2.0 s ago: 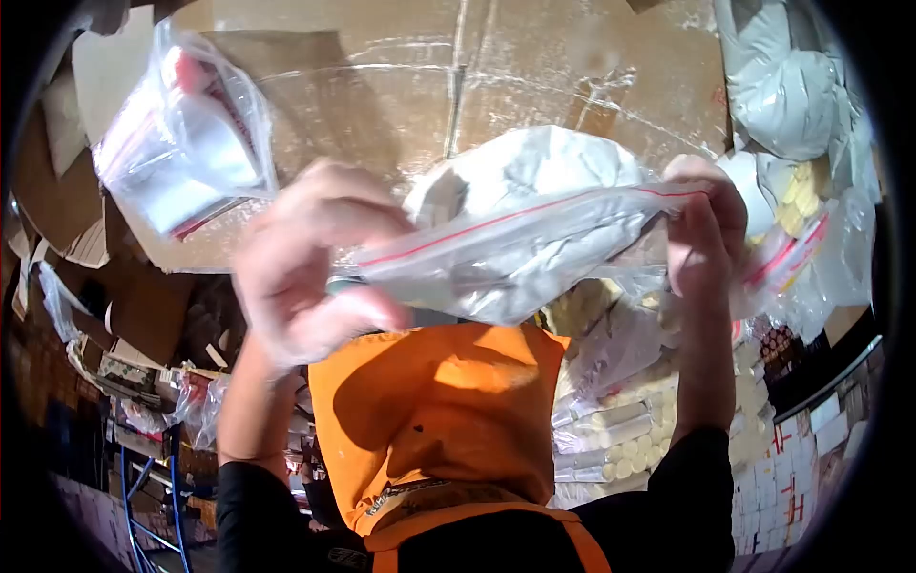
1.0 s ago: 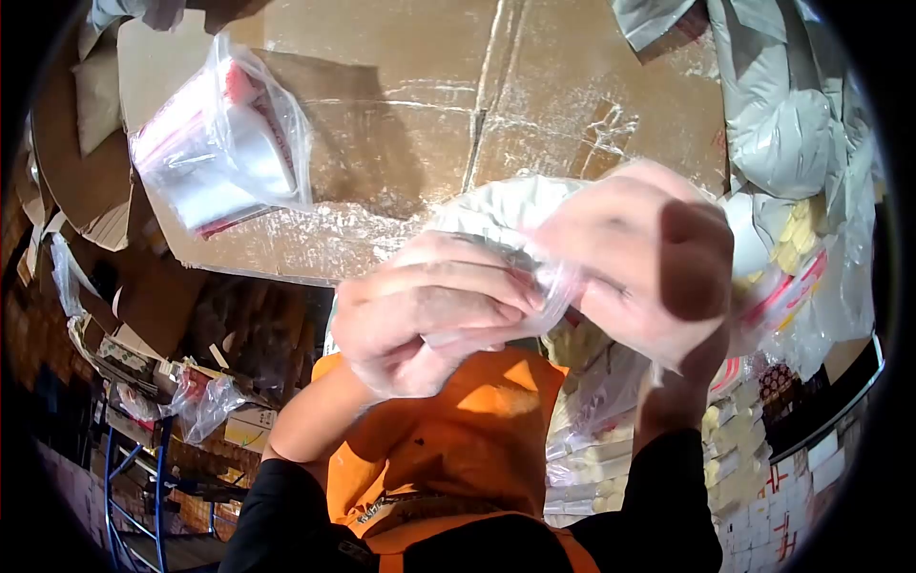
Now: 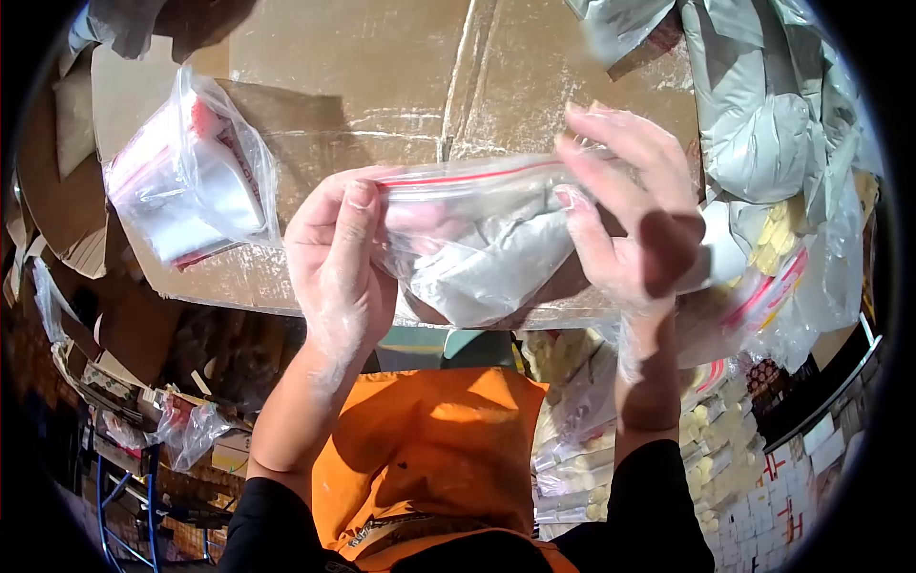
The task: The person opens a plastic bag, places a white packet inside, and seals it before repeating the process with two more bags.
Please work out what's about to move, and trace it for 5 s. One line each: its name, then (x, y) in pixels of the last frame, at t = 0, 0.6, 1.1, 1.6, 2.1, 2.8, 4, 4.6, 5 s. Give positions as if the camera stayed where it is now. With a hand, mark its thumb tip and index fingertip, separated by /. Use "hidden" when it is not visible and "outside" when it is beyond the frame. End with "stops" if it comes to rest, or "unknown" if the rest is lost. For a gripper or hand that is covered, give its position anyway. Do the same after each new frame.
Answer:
zip bag with white packet inside: (475, 244) (474, 202) (436, 288) (463, 310) hidden outside hidden hidden hidden
left hand: (349, 184)/(387, 177) (356, 175)/(376, 123) (390, 271)/(421, 261) (454, 368)/(439, 289) unknown
right hand: (575, 182)/(565, 150) (573, 190)/(618, 133) (513, 351)/(494, 273) (460, 394)/(463, 338) unknown

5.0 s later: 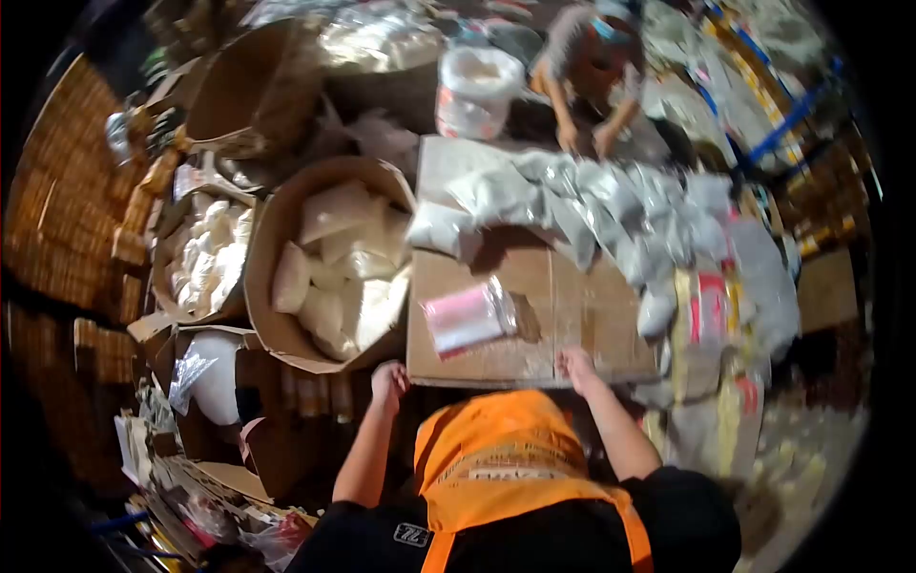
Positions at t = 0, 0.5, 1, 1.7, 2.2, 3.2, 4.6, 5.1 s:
pack of empty red-striped zip bags: (467, 317) (467, 317) (467, 317) (467, 317) (463, 322) (444, 347) (441, 332) (441, 330)
white powder packet: (655, 311) (655, 311) (652, 314) (616, 334) stops
left hand: (395, 367)/(392, 374) (460, 358)/(464, 361) (516, 407)/(516, 408) (490, 365)/(479, 374) (496, 331)/(487, 334) (414, 354)/(412, 358) (411, 334)/(409, 336) (419, 343)/(411, 333)
right hand: (561, 349)/(557, 354) (605, 371)/(602, 371) (649, 309)/(668, 312) (603, 343)/(618, 340) (543, 340)/(540, 336) (479, 345)/(479, 337) (474, 319)/(475, 314) (471, 324)/(473, 318)

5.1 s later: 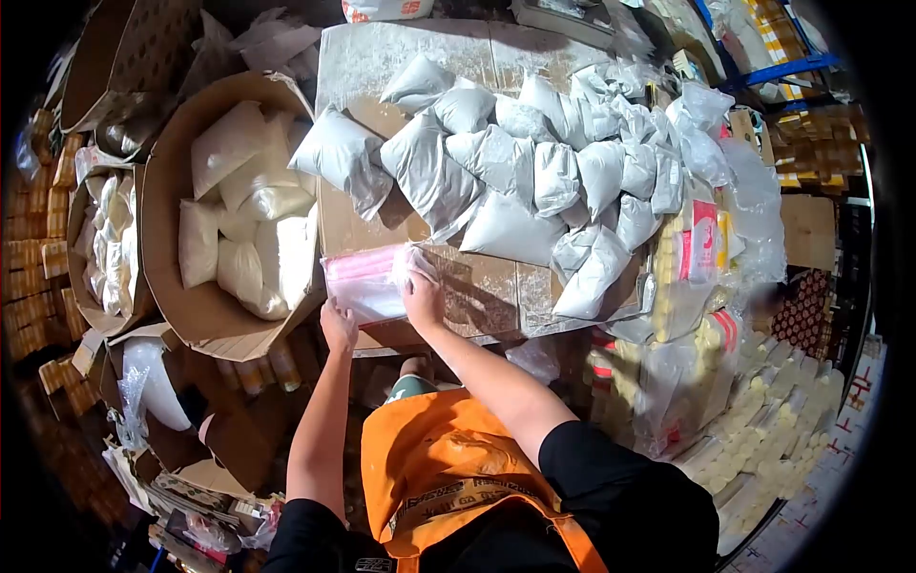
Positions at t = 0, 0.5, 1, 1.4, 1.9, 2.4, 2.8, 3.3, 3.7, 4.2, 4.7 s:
clear zip bag with red seal: hidden hidden (417, 312) (551, 242) (771, 358) (757, 402) (761, 416) (761, 478) (739, 523) (735, 526) (730, 526)
left hand: (347, 309)/(334, 297) (414, 288)/(388, 273) (385, 298)/(374, 288) (452, 295)/(443, 282) (765, 407)/(754, 396) (758, 407)/(751, 407) (767, 420)/(756, 415) (779, 464)/(769, 461) (768, 504)/(755, 498) (756, 517)/(745, 509) (756, 506)/(747, 502)
right hand: (408, 280)/(409, 271) (414, 285)/(413, 290) (436, 301)/(433, 306) (685, 279)/(673, 275) (771, 391)/(772, 385) (763, 427)/(761, 424) (773, 405)/(762, 403) (787, 468)/(779, 459) (764, 523)/(772, 493) (738, 539)/(762, 498) (761, 517)/(763, 498)

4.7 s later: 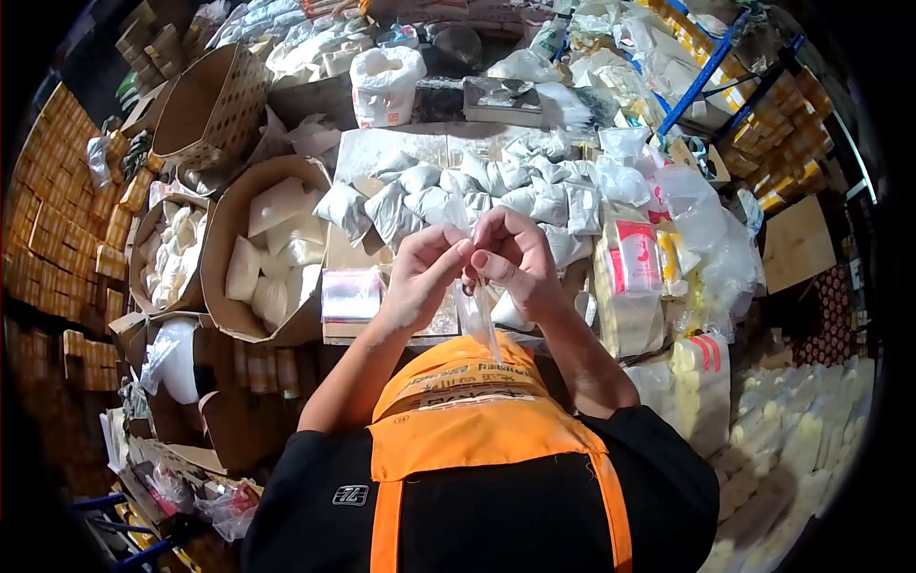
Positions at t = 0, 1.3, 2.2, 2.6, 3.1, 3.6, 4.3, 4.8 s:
clear zip bag with red seal: (471, 291) (463, 267) (420, 324) (396, 326) (399, 299) (455, 269) (524, 258) (537, 272)
left hand: (464, 245)/(472, 259) (465, 277)/(462, 291) (418, 322)/(421, 342) (392, 318)/(400, 340) (408, 294)/(423, 319) (467, 259)/(474, 290) (509, 277)/(503, 288) (523, 289)/(515, 296)
right hand: (477, 254)/(482, 247) (468, 287)/(473, 291) (430, 325)/(416, 336) (408, 319)/(394, 326) (414, 308)/(419, 310) (481, 273)/(483, 295) (522, 277)/(515, 270) (516, 296)/(508, 270)

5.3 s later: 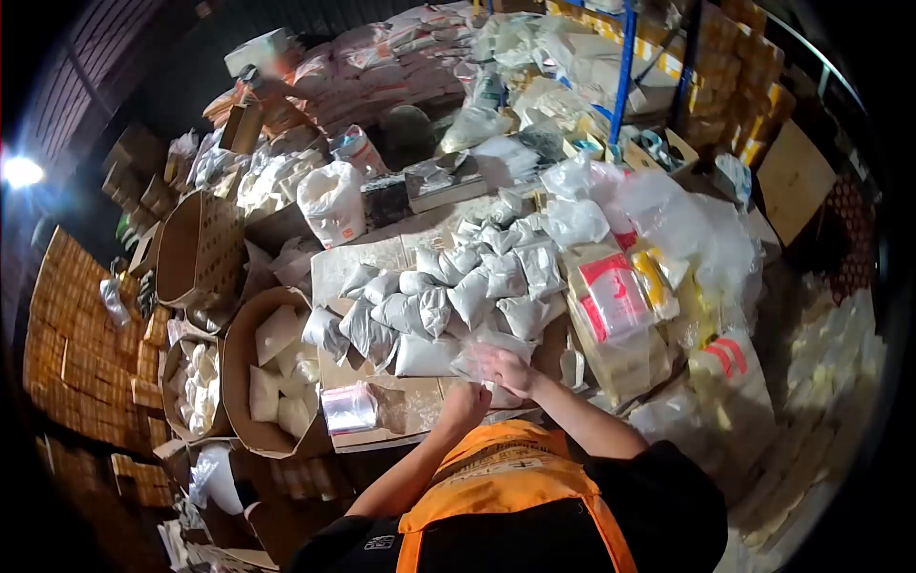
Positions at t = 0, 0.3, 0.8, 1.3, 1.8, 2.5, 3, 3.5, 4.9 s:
clear zip bag with red seal: (490, 367) (503, 369) (512, 368) (431, 400) (426, 441) (403, 439) (423, 434) (437, 434) (440, 355)
white powder packet: (501, 352) (501, 352) (501, 352) (501, 352) (502, 361) (508, 385) (485, 369) (511, 367) (500, 403)
left hand: (486, 388)/(480, 398) (496, 396)/(488, 405) (506, 386)/(499, 398) (407, 414)/(407, 417) (393, 452)/(398, 458) (370, 442)/(371, 449) (399, 448)/(400, 454) (409, 447)/(414, 451) (475, 353)/(461, 352)
right hand: (484, 361)/(471, 345) (498, 383)/(484, 363) (517, 313)/(525, 303) (513, 376)/(529, 373) (490, 368)/(516, 360) (516, 385)/(501, 379) (501, 358)/(485, 361) (505, 350)/(481, 354) (483, 370)/(470, 383)

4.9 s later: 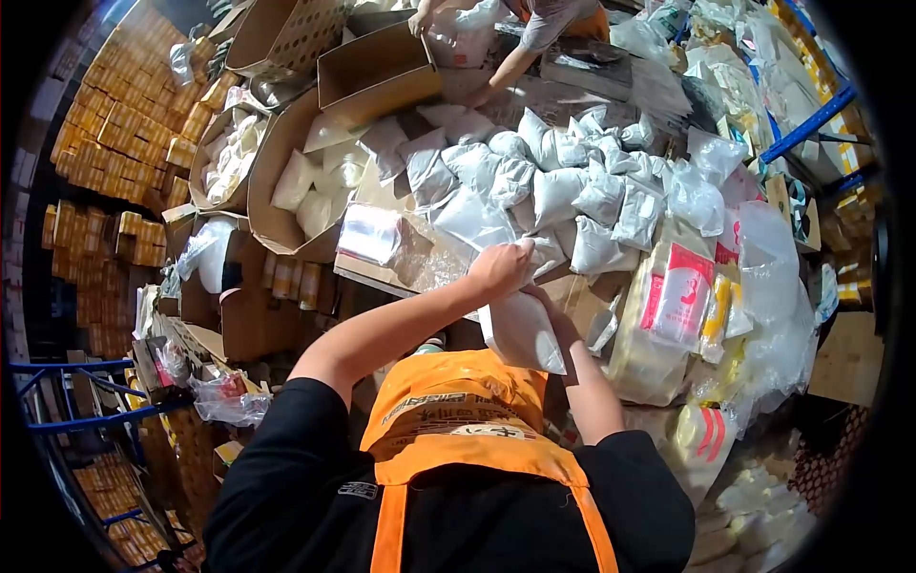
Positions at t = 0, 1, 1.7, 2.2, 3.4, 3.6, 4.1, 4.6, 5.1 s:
clear zip bag with red seal: (495, 241) (518, 243) (476, 159) (443, 212) (470, 304) (469, 291) (473, 266) (477, 274) (479, 292)
white powder packet: (522, 329) (519, 329) (456, 240) (454, 284) (472, 317) (466, 296) (477, 263) (479, 270) (479, 289)
left hand: (533, 262)/(519, 251) (536, 300)/(540, 289) (424, 209)/(430, 193) (422, 238)/(429, 225) (454, 295)/(457, 298) (463, 295)/(465, 300) (446, 276)/(447, 280) (446, 274)/(439, 285) (452, 286)/(451, 290)
right hand: (529, 286)/(507, 289) (538, 295)/(515, 298) (432, 213)/(446, 196) (468, 265)/(464, 268) (494, 299)/(485, 303) (465, 301)/(467, 295) (493, 271)/(498, 274) (501, 289)/(504, 291) (517, 296)/(519, 300)

